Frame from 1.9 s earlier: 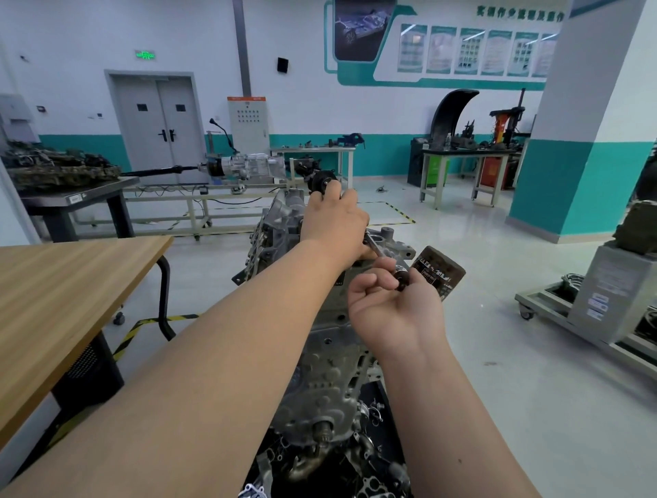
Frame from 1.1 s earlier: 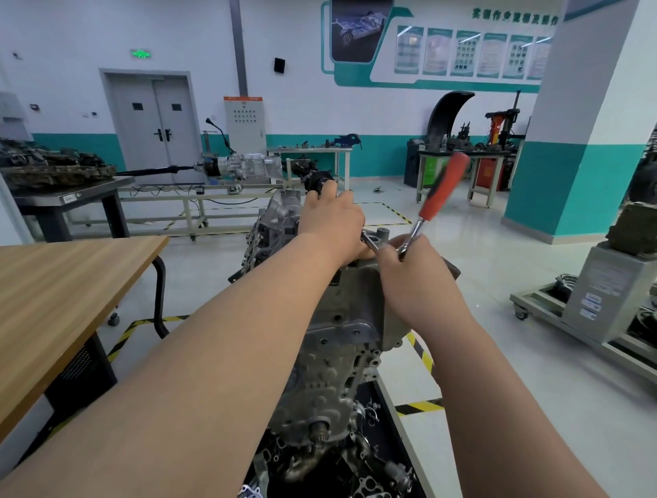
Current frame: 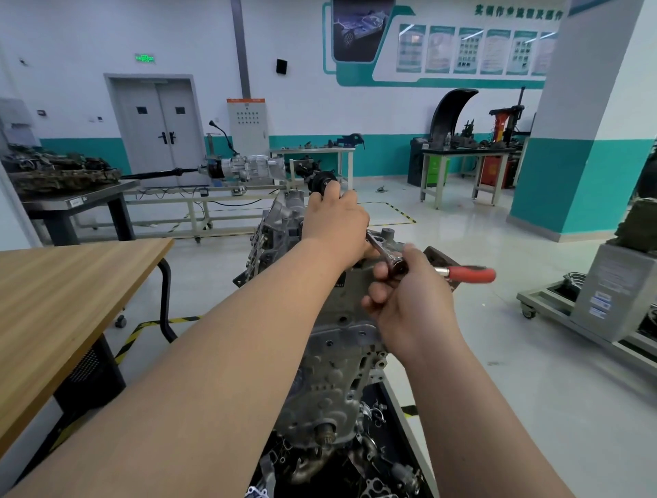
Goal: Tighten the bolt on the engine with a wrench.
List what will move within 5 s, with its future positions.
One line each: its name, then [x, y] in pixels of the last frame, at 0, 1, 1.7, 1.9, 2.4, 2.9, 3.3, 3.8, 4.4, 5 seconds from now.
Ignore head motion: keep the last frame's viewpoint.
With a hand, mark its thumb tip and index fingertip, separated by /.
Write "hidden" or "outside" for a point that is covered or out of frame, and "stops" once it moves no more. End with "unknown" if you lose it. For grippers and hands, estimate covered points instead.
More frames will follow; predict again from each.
red-handled ratchet wrench with extension: [443, 272] [403, 273] [445, 244] [422, 223] [442, 288] [441, 265] [408, 224] [448, 296] [379, 225] [430, 225]
left hand: [371, 236]/[363, 222] [374, 239]/[363, 221] [376, 237]/[364, 221] [378, 237]/[364, 221] [352, 224]/[361, 215] [365, 234]/[362, 222] [361, 229]/[363, 221] [373, 241]/[363, 220] [358, 224]/[352, 211] [376, 239]/[358, 221]
right hand: [400, 243]/[376, 251] [406, 253]/[385, 252] [400, 240]/[386, 261] [395, 242]/[399, 255] [398, 244]/[378, 244] [396, 247]/[377, 252] [384, 244]/[384, 258] [399, 258]/[387, 256] [372, 241]/[385, 254] [399, 248]/[395, 258]

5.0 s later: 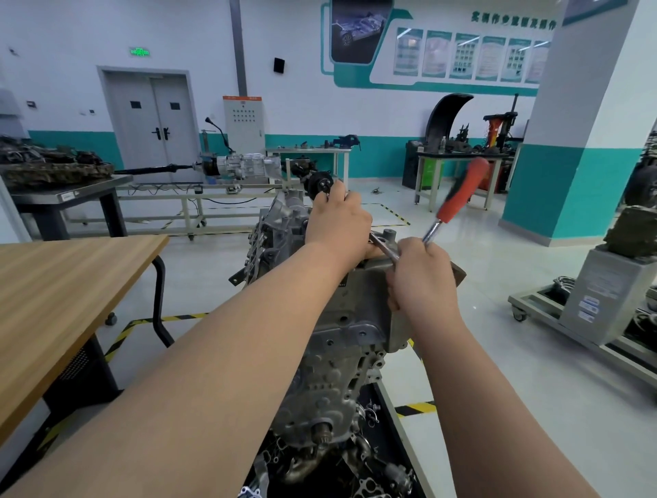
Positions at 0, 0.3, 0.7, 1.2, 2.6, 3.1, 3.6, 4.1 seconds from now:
red-handled ratchet wrench with extension: [435, 227] [447, 253] [452, 252] [403, 224] [410, 222] [435, 227] [440, 231] [426, 225]
left hand: [378, 240]/[361, 221] [378, 241]/[360, 222] [384, 244]/[363, 222] [378, 236]/[363, 220] [366, 227]/[359, 223] [384, 240]/[361, 222] [383, 243]/[363, 221] [334, 223]/[350, 212]
right hand: [403, 250]/[399, 259] [399, 255]/[392, 257] [405, 254]/[396, 260] [391, 244]/[391, 258] [378, 217]/[372, 259] [393, 230]/[402, 254] [395, 229]/[408, 254] [386, 236]/[395, 265]

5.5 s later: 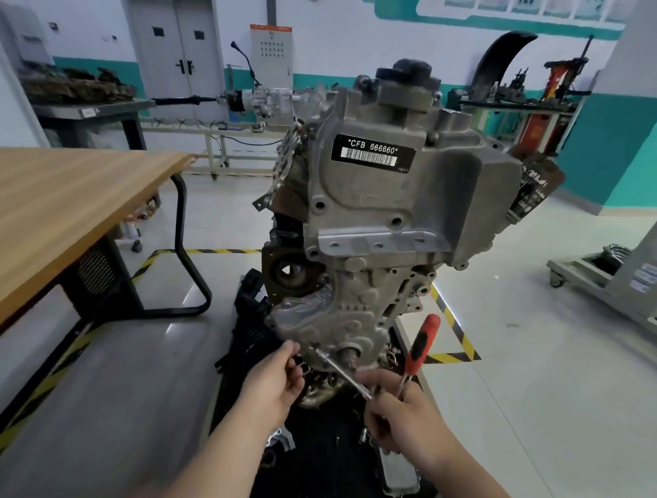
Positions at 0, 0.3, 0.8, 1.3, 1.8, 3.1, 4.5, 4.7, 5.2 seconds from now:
red-handled ratchet wrench with extension: [403, 383] [409, 374] [411, 387] [394, 383] [377, 383] [313, 375] [283, 372] [281, 379] [288, 375]
small metal bolt: hidden [312, 337] [308, 344] [302, 342] hidden hidden [270, 300] stops
left hand: [290, 345]/[299, 347] [306, 335]/[321, 334] [307, 331]/[319, 347] [299, 332]/[311, 344] [281, 325]/[296, 336] [276, 300]/[281, 305] [278, 323]/[293, 337] [278, 323]/[289, 337] [277, 323]/[287, 337]
right hand: [371, 401]/[350, 380] [375, 395]/[350, 377] [376, 407]/[352, 390] [359, 401]/[338, 385] [341, 396]/[319, 384] [273, 374]/[268, 352] [282, 354]/[269, 355] [282, 353]/[268, 358] [262, 355]/[256, 373]

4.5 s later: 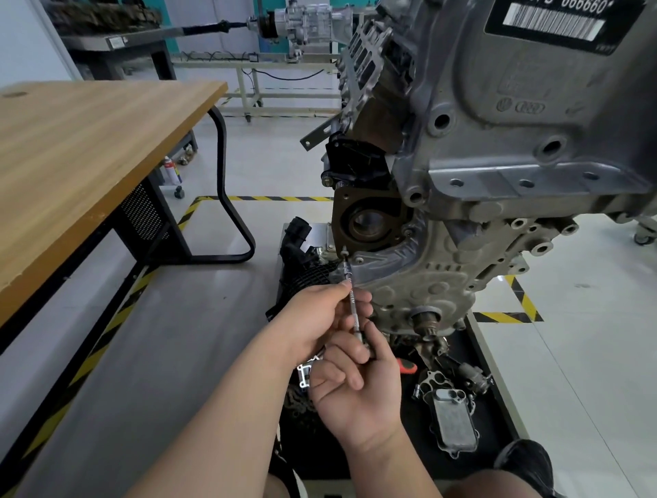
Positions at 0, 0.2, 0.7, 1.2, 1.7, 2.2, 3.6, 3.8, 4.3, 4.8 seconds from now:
red-handled ratchet wrench with extension: [361, 341] [358, 348] [367, 344] [357, 350] [392, 340] [360, 348] [352, 346] [401, 348] [397, 357] [351, 345]
right hand: [360, 319]/[348, 322] [358, 318]/[346, 325] [336, 319]/[331, 340] [369, 317]/[338, 331] [347, 332]/[342, 330] [364, 333]/[346, 334] [361, 327]/[326, 342] [357, 327]/[328, 352] [362, 323]/[332, 338] [361, 325]/[316, 349]

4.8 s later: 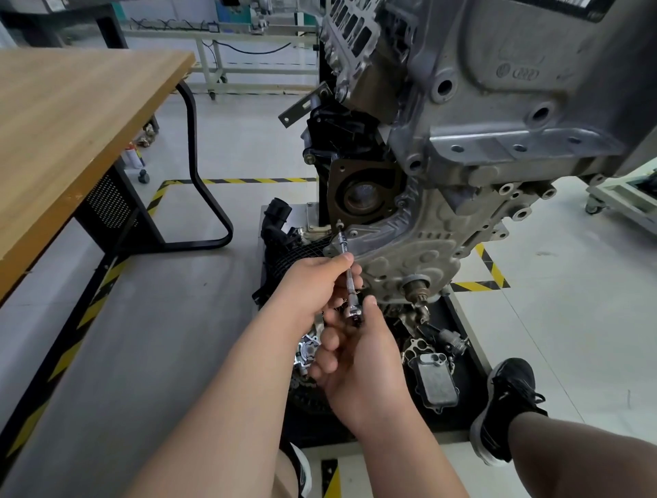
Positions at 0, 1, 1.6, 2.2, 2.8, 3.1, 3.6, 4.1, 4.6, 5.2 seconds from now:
red-handled ratchet wrench with extension: [354, 312] [384, 326] [363, 314] [382, 294] [356, 313] [399, 308] [361, 312] [386, 321] [393, 301] [357, 312]
right hand: [363, 293]/[323, 317] [362, 294]/[326, 317] [367, 297]/[339, 303] [342, 293]/[346, 296] [360, 293]/[329, 302] [358, 291]/[339, 323] [365, 290]/[340, 301] [354, 291]/[325, 318] [347, 289]/[341, 322] [369, 293]/[333, 313]

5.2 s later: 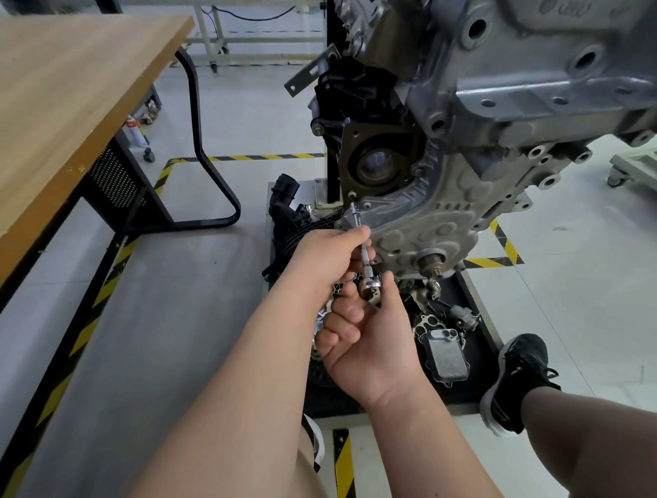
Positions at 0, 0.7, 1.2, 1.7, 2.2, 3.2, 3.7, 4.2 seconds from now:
red-handled ratchet wrench with extension: [372, 286] [410, 290] [367, 284] [369, 270] [368, 287] [411, 271] [374, 282] [398, 267]
left hand: [366, 225]/[371, 242] [367, 223]/[378, 246] [362, 234]/[366, 244] [378, 239]/[363, 253] [355, 240]/[375, 249] [373, 229]/[367, 245] [363, 229]/[368, 239] [377, 226]/[370, 241]
right hand: [384, 266]/[347, 287] [376, 264]/[350, 297] [378, 268]/[348, 287] [342, 277]/[369, 298] [381, 275]/[346, 287] [361, 260]/[362, 300] [379, 270]/[358, 281] [346, 271]/[369, 305]

